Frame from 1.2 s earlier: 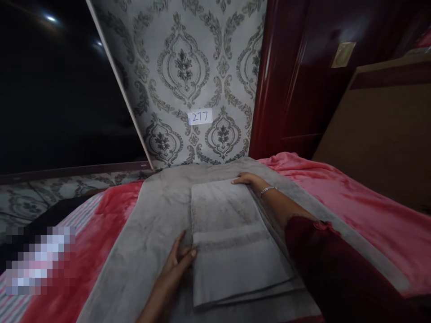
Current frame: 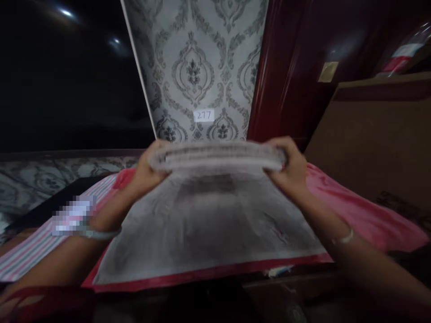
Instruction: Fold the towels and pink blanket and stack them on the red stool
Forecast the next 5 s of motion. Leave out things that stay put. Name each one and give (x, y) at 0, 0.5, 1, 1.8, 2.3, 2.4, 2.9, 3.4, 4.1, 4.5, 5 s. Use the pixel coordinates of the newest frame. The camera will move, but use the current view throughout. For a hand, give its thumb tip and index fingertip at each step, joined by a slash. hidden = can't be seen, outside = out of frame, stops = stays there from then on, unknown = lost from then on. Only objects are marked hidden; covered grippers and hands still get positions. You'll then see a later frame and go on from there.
folded gray towel with white border: (217, 160) (208, 219) (208, 218) (209, 217) (210, 214) (208, 201) (205, 202) (205, 201) (205, 204) (205, 205) (202, 203)
left hand: (178, 170)/(174, 159) (170, 222)/(169, 218) (190, 189)/(185, 191) (192, 190)/(188, 190) unknown
right hand: (262, 167)/(262, 156) (255, 227)/(247, 219) (233, 198)/(233, 193) (232, 198)/(233, 200) (229, 193)/(229, 188) (227, 185)/(227, 180) (229, 193)/(227, 191) (232, 214)/(230, 205) (235, 220)/(233, 211) (236, 220)/(236, 208) (236, 213)/(235, 200)

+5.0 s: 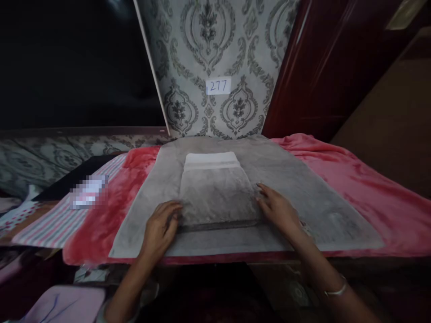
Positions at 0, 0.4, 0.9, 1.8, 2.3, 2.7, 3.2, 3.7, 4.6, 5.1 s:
folded gray towel with white border: (215, 187) (215, 187) (215, 187) (215, 187) (215, 187) (215, 187) (215, 187) (212, 188) (243, 218) (269, 235)
left hand: (179, 215)/(189, 207) (200, 213)/(202, 195) (218, 187)/(225, 179) (230, 173)/(237, 169) (225, 167)/(228, 160) (213, 161)/(212, 154) (207, 214)/(210, 197) (187, 212)/(188, 206) (184, 207)/(190, 207) (212, 188)/(214, 189)
right hand: (252, 198)/(250, 184) (215, 215)/(207, 197) (204, 219)/(194, 203) (227, 205)/(220, 192) (232, 219)/(223, 201) (233, 218)/(224, 202) unknown

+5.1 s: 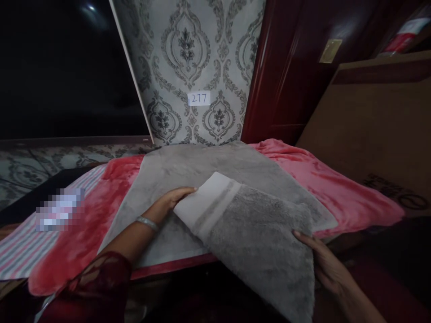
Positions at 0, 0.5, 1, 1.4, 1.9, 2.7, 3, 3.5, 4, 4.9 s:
folded gray towel with white border: (251, 229) (212, 187) (194, 196) stops
left hand: (198, 193)/(200, 194) (165, 175)/(161, 161) (157, 200)/(154, 192) (154, 195)/(151, 190) (200, 177)/(202, 170) (199, 175)/(202, 170) (183, 182)/(186, 175) (184, 185)/(186, 177) (177, 183)/(181, 175) (188, 180)/(190, 173)
right hand: (290, 230)/(284, 223) (255, 175)/(251, 169) (230, 187)/(233, 178) (231, 185)/(233, 178) (206, 182)/(208, 171) (223, 207)/(222, 193) (185, 198)/(186, 185) (218, 233)/(215, 211) (176, 215)/(177, 196) (204, 182)/(208, 173)

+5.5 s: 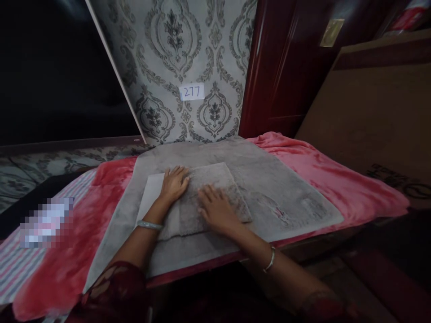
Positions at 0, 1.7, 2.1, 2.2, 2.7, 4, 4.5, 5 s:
left hand: (187, 179)/(188, 170) (156, 215)/(154, 204) unknown
right hand: (201, 206)/(200, 189) (241, 217)/(237, 197) (235, 192)/(234, 180) (230, 188)/(231, 176) (237, 190)/(233, 175) unknown

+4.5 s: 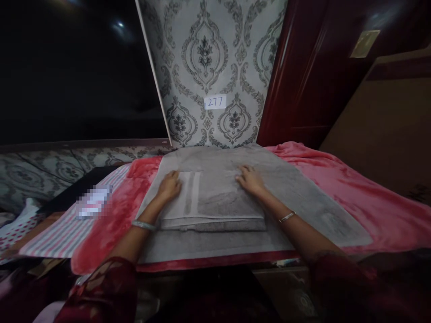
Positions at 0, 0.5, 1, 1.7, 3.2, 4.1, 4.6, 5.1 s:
left hand: (183, 182)/(182, 172) (197, 189)/(201, 180) (205, 184)/(205, 177) (221, 183)/(220, 174) (204, 191)/(205, 179) (214, 200)/(211, 186) (217, 206)/(215, 188) unknown
right hand: (233, 178)/(234, 168) (206, 202)/(201, 189) (228, 208)/(219, 199) (239, 203)/(236, 190) (222, 241)/(210, 223) (262, 231)/(255, 213) (239, 215)/(234, 205) (225, 179)/(228, 172)

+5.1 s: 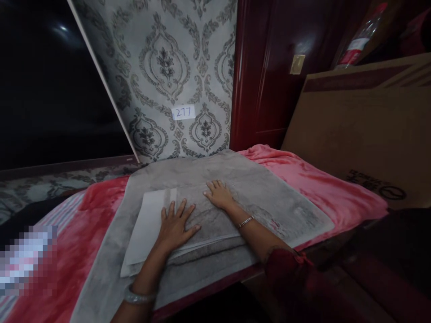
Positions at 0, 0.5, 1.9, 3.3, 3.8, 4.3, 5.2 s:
folded gray towel with white border: (185, 222) (185, 222) (185, 222) (189, 214) (192, 217) (194, 223) (193, 224)
right hand: (205, 192)/(207, 184) (206, 194)/(208, 186) (162, 220)/(160, 206) (246, 221)/(233, 212) (235, 149)/(231, 146) unknown

